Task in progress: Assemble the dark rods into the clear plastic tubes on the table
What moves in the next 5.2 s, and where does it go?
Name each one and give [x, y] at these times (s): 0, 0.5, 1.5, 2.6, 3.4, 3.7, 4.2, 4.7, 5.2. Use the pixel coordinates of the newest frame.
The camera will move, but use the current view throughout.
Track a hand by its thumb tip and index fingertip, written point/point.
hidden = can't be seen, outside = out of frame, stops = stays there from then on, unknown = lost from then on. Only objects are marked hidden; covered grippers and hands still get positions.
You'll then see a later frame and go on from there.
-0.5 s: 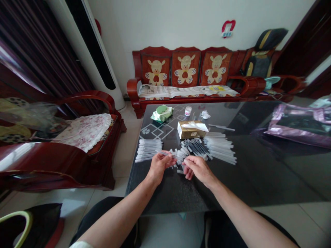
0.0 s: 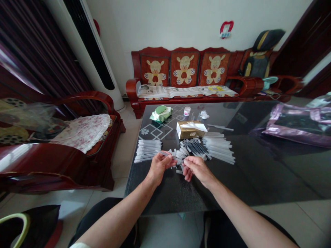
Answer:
clear plastic tube: [167, 156] [166, 155] [170, 157] [172, 157] [181, 160] [184, 162] [189, 163] stops
thin dark rod: hidden hidden [201, 153] [192, 157] [197, 154] [195, 158] hidden hidden hidden
left hand: [173, 156]/[170, 155] [171, 153]/[169, 157] [170, 153]/[170, 155] [173, 156]/[174, 155] [180, 163]/[184, 165] [180, 165]/[183, 167] [181, 167]/[183, 171] [181, 165]/[184, 168] [182, 165]/[185, 169]
right hand: [183, 161]/[183, 167] [214, 154]/[213, 156] [200, 151]/[200, 152] [190, 156]/[191, 156] [199, 156]/[199, 155] [198, 157]/[196, 156] [196, 161]/[194, 159] [195, 157]/[192, 157] [194, 158]/[192, 156]

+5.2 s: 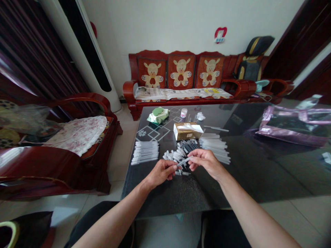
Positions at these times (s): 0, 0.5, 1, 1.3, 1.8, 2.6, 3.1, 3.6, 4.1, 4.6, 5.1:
clear plastic tube: [184, 162] [183, 176] [183, 176] [180, 171] [178, 168] [175, 168] [175, 168] [179, 173] [152, 161] [148, 164] [149, 161]
left hand: [178, 166]/[181, 170] [176, 163]/[178, 161] [171, 157]/[169, 160] [169, 156]/[169, 158] [171, 157]/[172, 158] [167, 157]/[170, 157] [168, 157]/[171, 157] [178, 171]/[181, 173] [147, 162]/[150, 164] [140, 167]/[142, 165] [141, 165]/[143, 163]
right hand: [190, 158]/[188, 157] [179, 165]/[183, 171] [175, 167]/[175, 172] [175, 168]/[177, 173] [176, 166]/[177, 175] [174, 167]/[177, 176] [173, 165]/[173, 173] [179, 173]/[181, 181] [182, 168]/[183, 174] [181, 171]/[184, 178] [194, 167]/[194, 170]

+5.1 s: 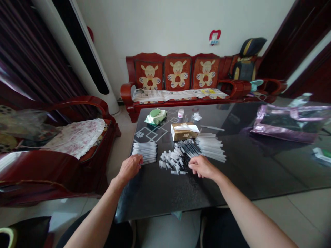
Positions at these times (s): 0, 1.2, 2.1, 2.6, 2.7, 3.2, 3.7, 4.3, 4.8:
clear plastic tube: hidden [181, 171] [167, 162] [164, 160] [162, 159] [164, 161] [163, 161] [157, 157] [155, 155]
thin dark rod: hidden hidden hidden hidden hidden [189, 158] [191, 162] [194, 169] [192, 173]
left hand: [139, 166]/[141, 164] [178, 170]/[179, 168] [172, 160]/[170, 164] [167, 156]/[167, 160] [165, 155]/[165, 159] [167, 156]/[166, 161] [167, 157]/[166, 161] [158, 153]/[158, 155] [155, 152]/[156, 153]
right hand: [191, 166]/[191, 169] [185, 175]/[186, 175] [204, 157]/[202, 157] [202, 159]/[202, 159] [201, 159]/[201, 159] [192, 165]/[192, 167] unknown

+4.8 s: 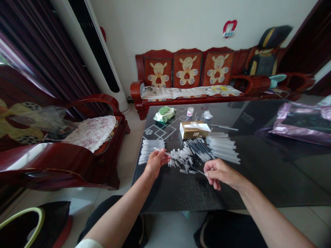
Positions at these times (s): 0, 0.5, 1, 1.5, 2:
clear plastic tube: [164, 153] [165, 153] [174, 160] stops
thin dark rod: [203, 173] [199, 173] [187, 170] [186, 170] hidden
left hand: [164, 150]/[165, 151] [168, 150]/[167, 152] [176, 156]/[176, 159] stops
right hand: [205, 175]/[207, 177] [202, 174]/[204, 176] [189, 170]/[191, 173] [191, 168]/[194, 171] [204, 161]/[202, 163]

